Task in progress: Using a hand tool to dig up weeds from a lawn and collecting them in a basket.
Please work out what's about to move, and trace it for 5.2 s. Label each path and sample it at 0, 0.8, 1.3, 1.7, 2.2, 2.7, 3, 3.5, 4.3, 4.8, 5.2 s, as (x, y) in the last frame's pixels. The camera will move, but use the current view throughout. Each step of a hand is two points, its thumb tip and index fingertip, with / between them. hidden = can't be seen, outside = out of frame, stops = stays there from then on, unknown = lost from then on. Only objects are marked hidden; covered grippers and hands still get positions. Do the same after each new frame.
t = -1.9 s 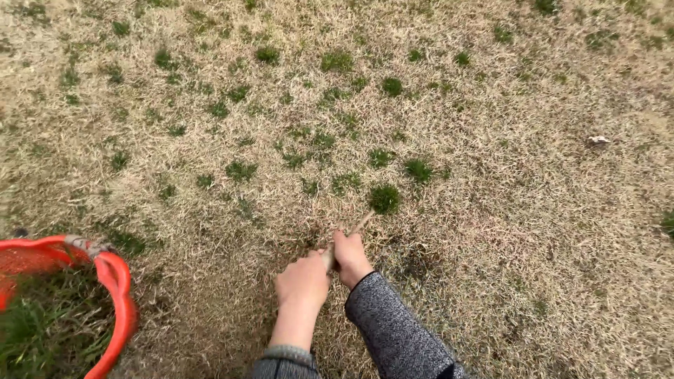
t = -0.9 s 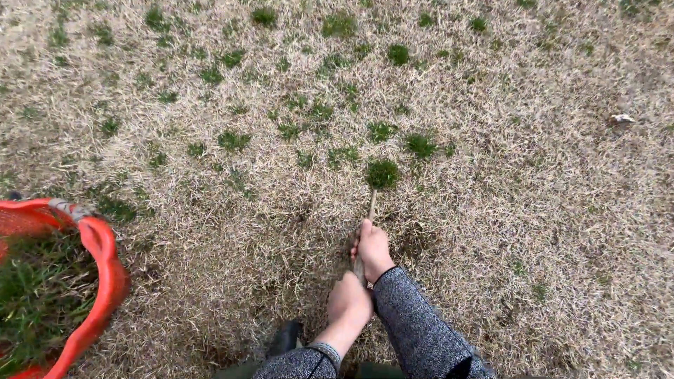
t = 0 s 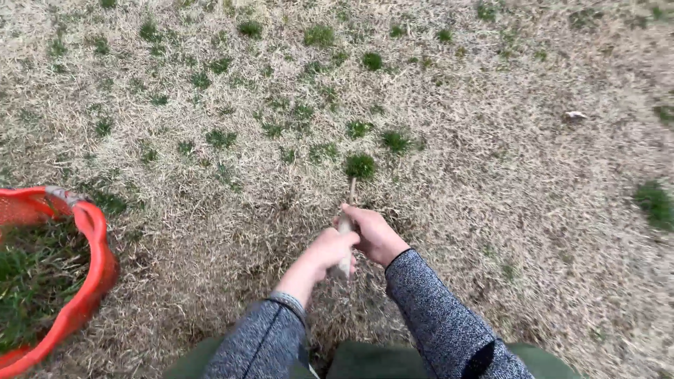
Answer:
weeding tool with wooden handle: (347, 219) (399, 230) (409, 233) (406, 226) (402, 224) (405, 221) (392, 226) (380, 230) (403, 216) (378, 234) (389, 257)
left hand: (357, 240)/(352, 247) (336, 219)/(337, 222) (332, 213)/(337, 216) (328, 211)/(333, 211) (344, 197)/(347, 198) (337, 196)/(342, 199) (337, 194)/(342, 195) (356, 216)/(357, 221) (362, 219)/(349, 215) (343, 205)/(333, 199) (318, 179)/(310, 167)
right hand: (340, 206)/(339, 217) (408, 255)/(418, 256) (420, 257)/(430, 254) (414, 252)/(428, 240) (410, 246)/(409, 248) (410, 250)/(425, 242) (400, 246)/(393, 252) (380, 244)/(372, 250) (405, 240)/(411, 236) (372, 253)/(379, 253) (386, 234)/(400, 249)

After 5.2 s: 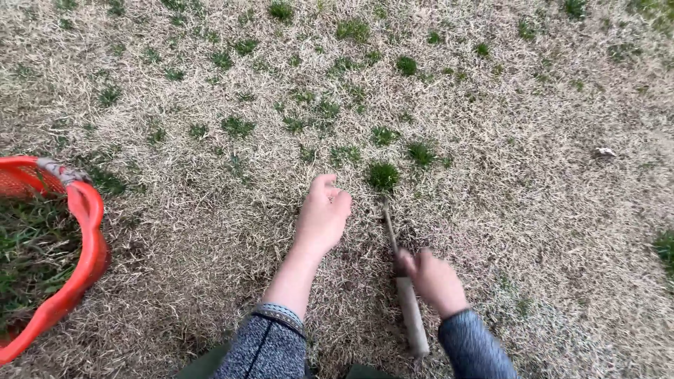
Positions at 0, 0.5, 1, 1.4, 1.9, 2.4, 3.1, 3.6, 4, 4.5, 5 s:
weeding tool with wooden handle: (404, 281) (401, 272) (401, 272) (401, 272) (401, 272) (401, 272) (401, 272) (401, 272) (401, 272) (402, 277) (389, 260)
left hand: (346, 192)/(336, 175) (343, 182)/(333, 165) (349, 188)/(337, 168) (353, 189)/(341, 169) (350, 188)/(338, 169) (355, 191)/(343, 172) (354, 188)/(340, 167) (357, 183)/(343, 166) (359, 188)/(344, 168) (358, 184)/(344, 165) (352, 181)/(339, 163)
right hand: (400, 254)/(412, 270) (366, 169)/(384, 179) (376, 180)/(386, 191) (382, 188)/(382, 177) (385, 189)/(384, 186) (380, 193)/(394, 175) (389, 195)/(395, 196) (387, 191)/(396, 198) (385, 184)/(395, 193) (389, 293)/(409, 288) (379, 261)/(373, 269)

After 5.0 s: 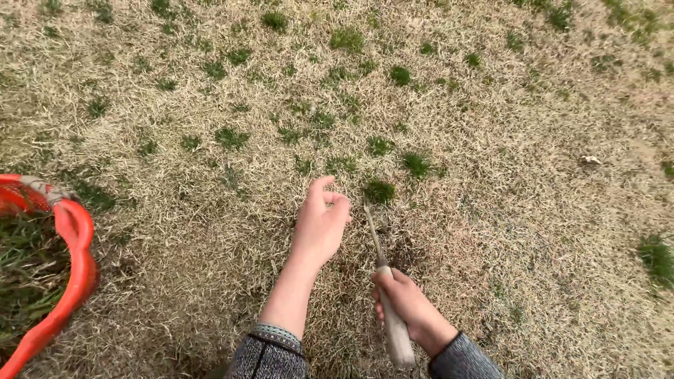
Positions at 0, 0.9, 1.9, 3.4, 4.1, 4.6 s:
weeding tool with wooden handle: (384, 275) (307, 199) (337, 233) (340, 259) (417, 278) (426, 234)
left hand: (348, 197)/(333, 178) (294, 218)/(275, 200) (325, 274)/(338, 245) (314, 295)/(316, 287) (387, 292)/(382, 292) (353, 220)/(351, 212)
right hand: (374, 275)/(368, 282) (313, 182)/(306, 190) (334, 214)/(319, 226) (337, 243)/(334, 249) (398, 251)/(395, 271) (408, 224)/(414, 238)

